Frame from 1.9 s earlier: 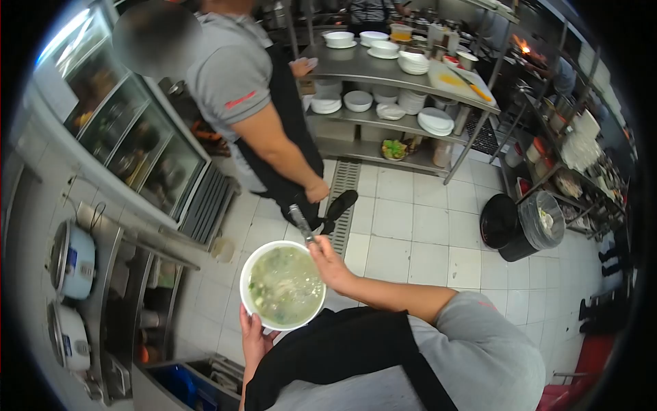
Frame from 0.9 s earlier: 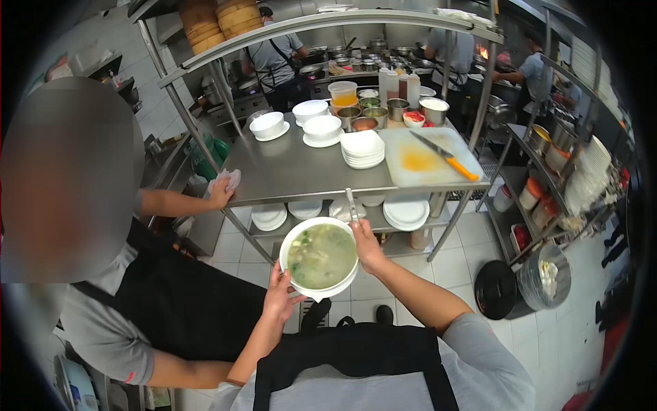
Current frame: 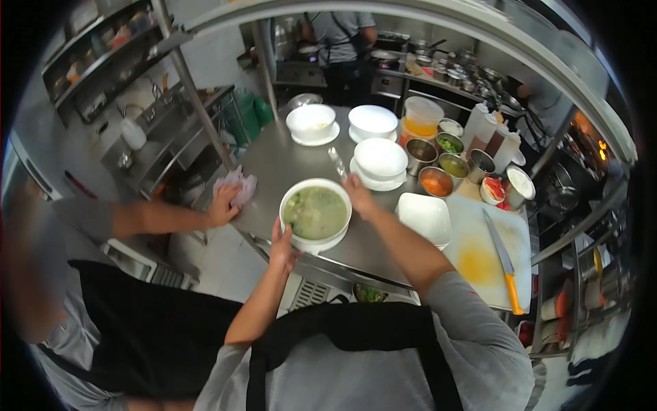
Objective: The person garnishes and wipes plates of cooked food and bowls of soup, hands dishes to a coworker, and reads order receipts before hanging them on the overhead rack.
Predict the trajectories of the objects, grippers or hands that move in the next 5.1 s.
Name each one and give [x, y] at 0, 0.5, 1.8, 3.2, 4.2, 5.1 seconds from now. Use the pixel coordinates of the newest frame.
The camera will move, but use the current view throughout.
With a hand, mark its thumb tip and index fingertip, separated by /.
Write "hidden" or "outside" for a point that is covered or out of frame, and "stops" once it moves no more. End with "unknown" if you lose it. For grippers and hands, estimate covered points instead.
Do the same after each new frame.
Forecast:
white bowl of green soup: [315, 213] [323, 195] [318, 191] stops
white soup underplate: [316, 247] [326, 225] [321, 223] stops
metal tongs: [338, 164] [333, 184] [337, 185] [326, 142] [335, 167] hidden
left hand: [288, 225]/[281, 218] [297, 204]/[289, 201] [369, 380]/[364, 380] [379, 394]/[374, 395] [383, 406]/[377, 406] outside
right hand: [343, 179]/[345, 179] [343, 182]/[347, 174] [350, 182]/[348, 173] [333, 127]/[328, 122] [347, 158]/[341, 140] [372, 333]/[373, 337]

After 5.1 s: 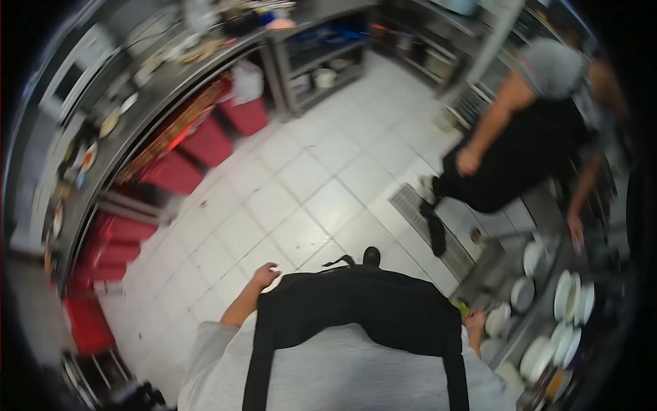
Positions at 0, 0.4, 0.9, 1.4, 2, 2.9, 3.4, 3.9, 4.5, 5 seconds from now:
metal tongs: hidden hidden [248, 51] [212, 30] stops
beige wiping cloth: hidden [189, 57] [189, 57] [189, 57] [185, 58] [193, 43] [165, 70] [203, 67] [218, 44] [218, 49]
beige wiping cloth: hidden [207, 51] [207, 51] [207, 51] [207, 51] [184, 65] [157, 90] [143, 88] [192, 62] [192, 62]
left hand: [280, 273]/[276, 266] [256, 285]/[250, 282] [244, 253]/[240, 254] [185, 201]/[185, 203] [164, 99]/[160, 95] [180, 59]/[181, 54] [146, 92]/[145, 87] [136, 82]/[136, 79] [165, 69]/[159, 65] [79, 182]/[82, 180]
right hand: [480, 307]/[477, 307] [412, 221]/[415, 222] [250, 48]/[247, 56] [215, 23]/[219, 22] [188, 51]/[188, 51] [189, 37]/[187, 34] [164, 63]/[159, 64] [187, 67]/[187, 67] [205, 38]/[202, 37] [168, 88]/[165, 82]

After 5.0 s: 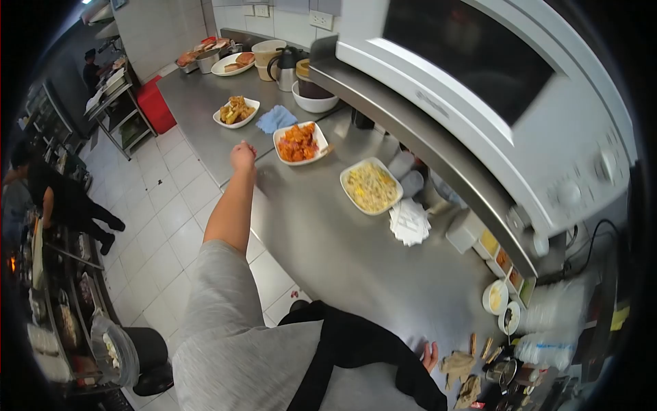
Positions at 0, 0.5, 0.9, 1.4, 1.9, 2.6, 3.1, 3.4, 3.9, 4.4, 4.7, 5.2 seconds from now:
square white plate of golden fried food: [236, 112] [237, 110] [224, 141] [334, 275] [448, 340] [449, 337] [445, 332] [435, 346] outside outside [534, 396] [548, 377]
left hand: [244, 139]/[249, 143] [240, 120]/[234, 120] [213, 150]/[222, 144] [304, 285]/[310, 274] [422, 352]/[422, 341] [388, 340]/[387, 333] [369, 329]/[374, 317] [367, 329]/[374, 317] [378, 332]/[384, 317] [406, 356]/[384, 351] [421, 372]/[404, 371] [415, 373]/[400, 368]
right hand: [412, 357]/[428, 345] [412, 341]/[422, 334] [429, 350]/[454, 342] [456, 370]/[461, 368] outside [469, 390]/[473, 388] [451, 353]/[456, 340] [436, 366]/[441, 354] outside outside [529, 406]/[528, 407] [539, 398]/[541, 401]

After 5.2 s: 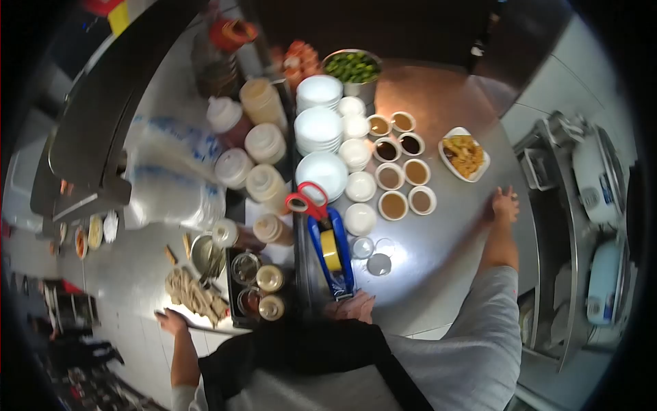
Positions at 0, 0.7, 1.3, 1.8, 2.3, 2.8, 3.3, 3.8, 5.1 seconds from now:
pale wooden clothespins: [507, 215] [507, 236] [191, 283] [185, 247] stops
brown wooden clothespin: [170, 255] [170, 255] [155, 269] [230, 278] [406, 274] [477, 183] hidden hidden hidden
left hand: [165, 308]/[154, 311] [156, 287]/[146, 275] [152, 280]/[151, 274] [148, 335]/[141, 333] [186, 317]/[173, 306] [199, 336]/[183, 325] [190, 336]/[176, 327] [143, 350]/[140, 350] [146, 309]/[140, 301]
right hand: [499, 189]/[511, 187] [490, 264]/[497, 251] [174, 320]/[166, 315] [152, 340]/[143, 316] [417, 275]/[422, 243] [483, 189]/[481, 179] unknown

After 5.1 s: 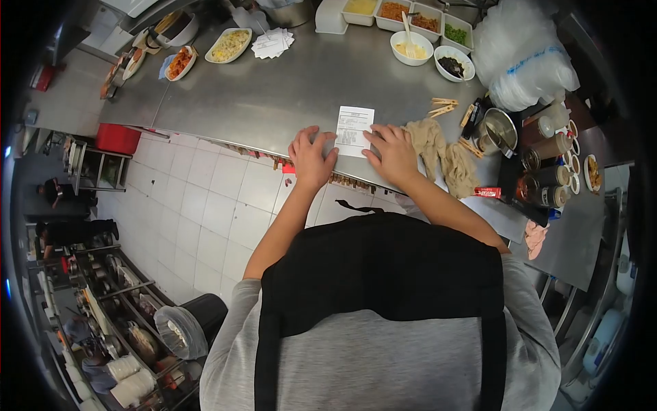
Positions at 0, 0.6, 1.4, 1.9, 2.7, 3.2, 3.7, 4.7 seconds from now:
printed order receipt: [354, 130] [355, 131] [355, 131] [354, 131] [353, 131] [392, 31] hidden hidden
left hand: [334, 151]/[333, 137] [333, 152]/[338, 141] [332, 152]/[340, 138] [332, 151]/[337, 132] [333, 128]/[322, 115] [357, 125]/[348, 115] [348, 136]/[345, 127] [346, 135]/[344, 125]

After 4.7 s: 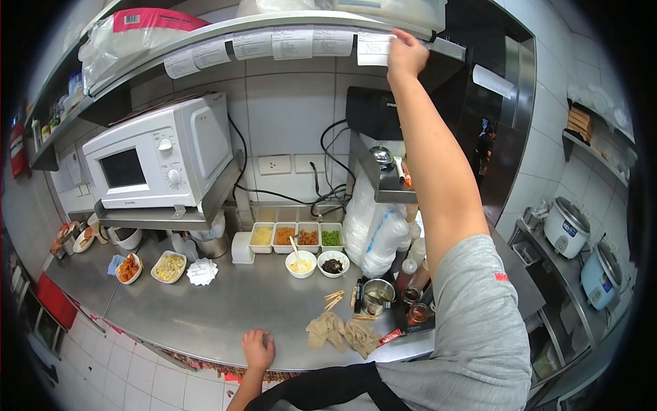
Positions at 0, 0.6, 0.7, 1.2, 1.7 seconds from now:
printed order receipt: [411, 38] [299, 238] [278, 320] [275, 338] [280, 276]
left hand: [270, 341]/[267, 334] [251, 336]/[245, 329] [244, 339]/[236, 332] [264, 353]/[260, 342] [269, 348]/[259, 340]
right hand: [392, 44]/[392, 35] [316, 250]/[312, 234] [288, 319]/[281, 306] [286, 341]/[279, 331] [305, 271]/[293, 265]

